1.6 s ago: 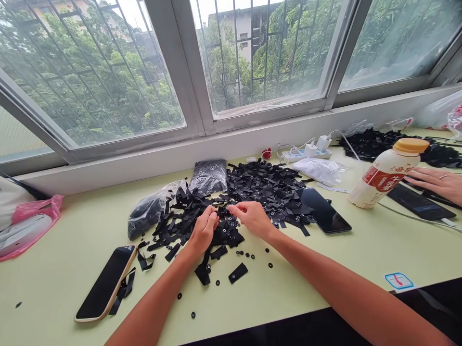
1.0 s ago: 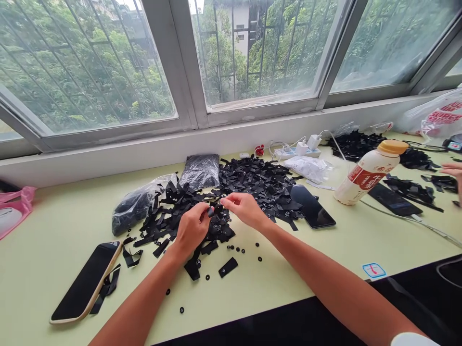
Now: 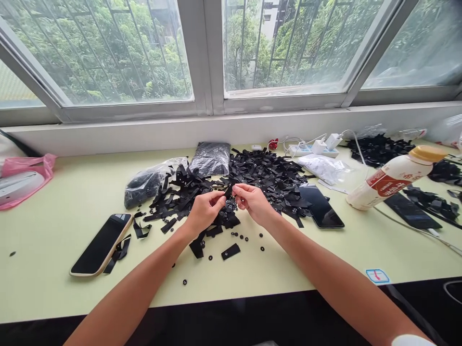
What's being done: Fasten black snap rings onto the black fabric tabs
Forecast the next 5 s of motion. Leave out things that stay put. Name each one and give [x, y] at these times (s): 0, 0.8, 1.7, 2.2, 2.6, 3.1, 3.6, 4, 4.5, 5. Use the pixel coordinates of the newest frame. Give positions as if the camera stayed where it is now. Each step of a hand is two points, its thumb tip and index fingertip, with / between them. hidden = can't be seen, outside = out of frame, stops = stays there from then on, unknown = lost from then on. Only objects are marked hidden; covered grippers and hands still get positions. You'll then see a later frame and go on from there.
black fabric tab: hidden hidden hidden hidden [194, 184] [210, 197] [220, 199] stops
left hand: [227, 198]/[228, 200] [230, 200]/[226, 211] [224, 197]/[221, 205] [206, 184]/[207, 181] [200, 183]/[198, 175] [219, 194]/[221, 194] [225, 201]/[228, 184] [224, 200]/[223, 200] [223, 200]/[226, 201] [224, 200]/[223, 204]
right hand: [234, 187]/[233, 189] [229, 196]/[230, 202] [226, 195]/[231, 204] [223, 201]/[228, 208] [225, 199]/[225, 203] [249, 191]/[254, 195] [240, 186]/[239, 189] [229, 196]/[229, 197] [226, 197]/[226, 203] [226, 196]/[226, 208]

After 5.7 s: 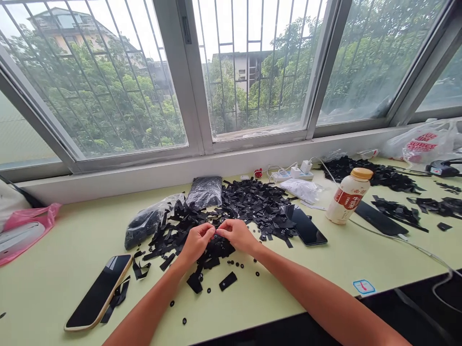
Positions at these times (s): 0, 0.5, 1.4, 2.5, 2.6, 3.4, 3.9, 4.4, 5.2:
black fabric tab: [216, 234] [224, 215] hidden hidden hidden hidden hidden hidden hidden
black fabric tab: hidden hidden [217, 229] [218, 230] [218, 229] [218, 230] [215, 229] [243, 209] hidden
left hand: [215, 228]/[216, 236] [204, 220]/[205, 217] [225, 234]/[224, 224] [219, 231]/[219, 242] [219, 231]/[217, 243] [220, 234]/[217, 244] [217, 231]/[216, 240] [187, 215]/[185, 213] [216, 227]/[213, 212]
right hand: [216, 230]/[218, 233] [229, 216]/[227, 216] [221, 224]/[218, 226] [220, 222]/[221, 233] [218, 227]/[220, 234] [219, 224]/[225, 235] [218, 226]/[216, 231] [242, 209]/[242, 209] [242, 201]/[240, 204]

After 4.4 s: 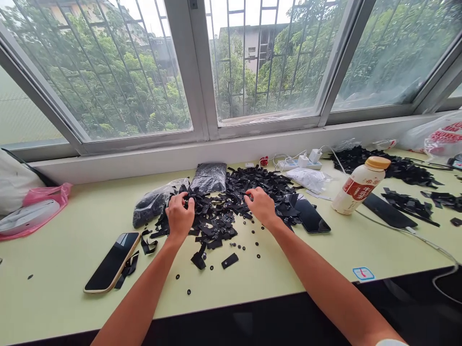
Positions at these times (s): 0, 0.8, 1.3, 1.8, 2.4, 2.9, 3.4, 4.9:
black fabric tab: hidden hidden [223, 210] [220, 216] [221, 223] [219, 211] stops
left hand: [191, 199]/[189, 198] [219, 211]/[217, 197] [223, 213]/[217, 223] [225, 218]/[220, 228] [225, 229]/[218, 239] [218, 213]/[215, 222] [218, 212]/[214, 219] [220, 214]/[220, 219]
right hand: [246, 196]/[246, 195] [246, 187]/[244, 190] [230, 199]/[231, 201] [221, 214]/[220, 218] [219, 218]/[225, 228] [223, 211]/[221, 212] [222, 210]/[220, 211] [221, 210]/[220, 215]

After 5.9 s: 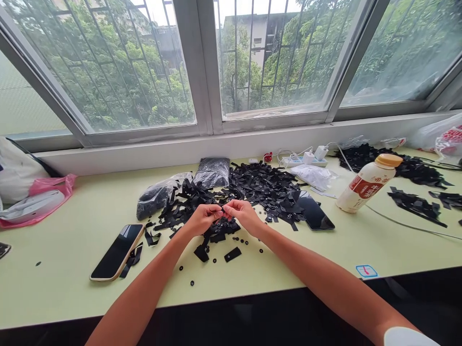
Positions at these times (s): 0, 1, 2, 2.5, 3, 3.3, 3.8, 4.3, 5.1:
black fabric tab: [222, 209] [229, 199] hidden hidden hidden hidden hidden hidden hidden
left hand: [225, 213]/[223, 221] [213, 200]/[214, 206] [227, 209]/[225, 192] [225, 208]/[225, 210] [229, 214]/[230, 217] [225, 213]/[226, 217] [222, 205]/[219, 213] [216, 204]/[219, 203] [216, 205]/[219, 194]
right hand: [225, 207]/[224, 213] [232, 199]/[232, 201] [241, 190]/[238, 193] [238, 192]/[239, 191] [228, 206]/[230, 215] [226, 205]/[226, 219] [223, 207]/[221, 211] [230, 202]/[230, 206] [250, 198]/[250, 199]

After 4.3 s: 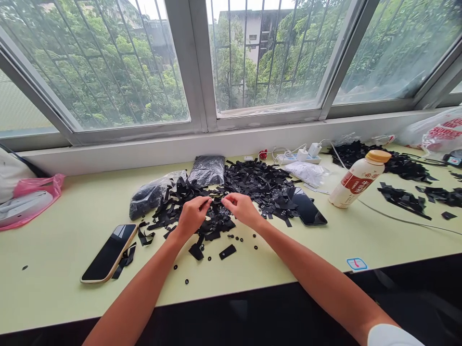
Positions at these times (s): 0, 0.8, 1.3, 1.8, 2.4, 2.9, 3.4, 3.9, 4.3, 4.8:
black fabric tab: hidden [206, 204] [218, 204] [218, 206] [225, 211] [220, 206] [215, 206] [219, 203] [218, 204] [211, 206]
left hand: [211, 202]/[214, 201] [211, 204]/[214, 192] [221, 208]/[223, 203] [222, 208]/[225, 208] [225, 212]/[226, 215] [219, 205]/[218, 210] [215, 200]/[214, 209] [217, 203]/[216, 204] [213, 198]/[216, 205] [204, 189]/[214, 190]
right hand: [225, 200]/[225, 204] [246, 196]/[245, 196] [223, 204]/[219, 204] [222, 204]/[219, 207] [224, 199]/[226, 210] [223, 205]/[225, 213] [219, 207]/[217, 205] [221, 200]/[223, 210] [222, 203]/[231, 210] [215, 211]/[215, 204]

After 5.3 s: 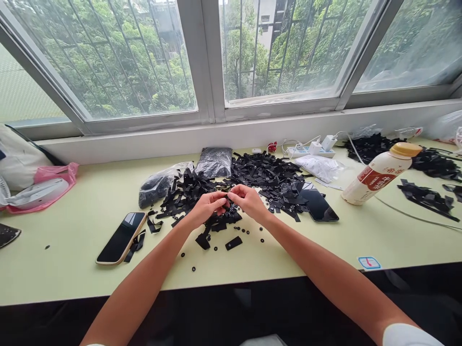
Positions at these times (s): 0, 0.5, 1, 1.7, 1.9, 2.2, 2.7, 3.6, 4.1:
black fabric tab: [227, 197] [226, 195] [222, 202] [224, 199] [247, 182] hidden hidden hidden hidden
left hand: [228, 199]/[232, 199] [227, 197]/[228, 204] [223, 206]/[221, 214] [225, 196]/[222, 207] [212, 189]/[214, 187] [210, 190]/[206, 178] [226, 201]/[230, 186] [229, 204]/[229, 210] [226, 200]/[226, 206]
right hand: [229, 194]/[230, 197] [233, 189]/[232, 192] [225, 198]/[231, 210] [225, 198]/[224, 202] [248, 181]/[246, 183] [261, 185]/[259, 186] [232, 197]/[230, 199] [228, 195]/[230, 206] [228, 192]/[236, 206]

